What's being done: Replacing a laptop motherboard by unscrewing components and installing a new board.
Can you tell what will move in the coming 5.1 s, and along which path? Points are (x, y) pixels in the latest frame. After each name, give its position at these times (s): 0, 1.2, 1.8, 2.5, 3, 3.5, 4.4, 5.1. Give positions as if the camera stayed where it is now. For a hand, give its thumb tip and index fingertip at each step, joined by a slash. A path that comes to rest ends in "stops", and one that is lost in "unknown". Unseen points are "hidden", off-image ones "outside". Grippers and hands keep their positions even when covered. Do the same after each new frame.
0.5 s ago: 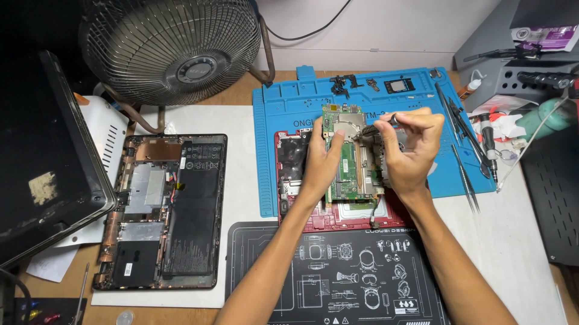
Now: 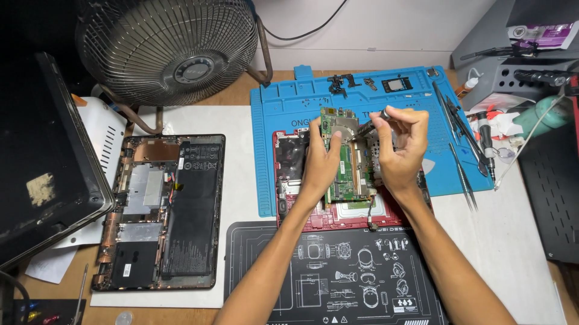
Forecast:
green laptop motherboard: (346, 157) (344, 169) stops
precision screwdriver with dark metal handle: (370, 125) (360, 129) (355, 124) (474, 106) (477, 105) (477, 104) (478, 105) (468, 106)
left hand: (336, 136)/(327, 117) (321, 135)/(316, 118) (316, 134)/(313, 122) (373, 138)/(370, 138) (416, 103)/(419, 103) (416, 100)/(424, 96) (391, 101)/(388, 102) (358, 123)/(358, 125)
right hand: (380, 118)/(390, 112) (368, 124)/(372, 115) (349, 136)/(369, 101) (466, 103)/(482, 97) (470, 102)/(479, 98) (468, 101)/(479, 98) (469, 101)/(481, 98) (461, 102)/(470, 99)

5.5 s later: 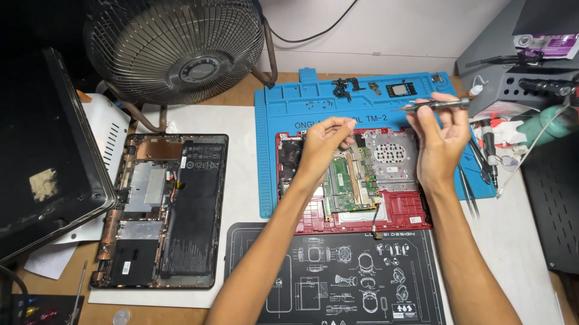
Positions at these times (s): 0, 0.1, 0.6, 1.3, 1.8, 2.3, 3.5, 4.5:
precision screwdriver with dark metal handle: (434, 106) (415, 111) (394, 120) (398, 118) stops
tiny screw: hidden hidden (351, 124) (353, 124) (354, 125) (358, 126) (360, 126) (363, 130)
right hand: (423, 108)/(435, 98) (407, 114)/(418, 102) (386, 125)/(395, 113) (390, 122)/(399, 112) (389, 123)/(398, 111) (389, 123)/(398, 110) (391, 121)/(399, 110) (394, 121)/(399, 110)

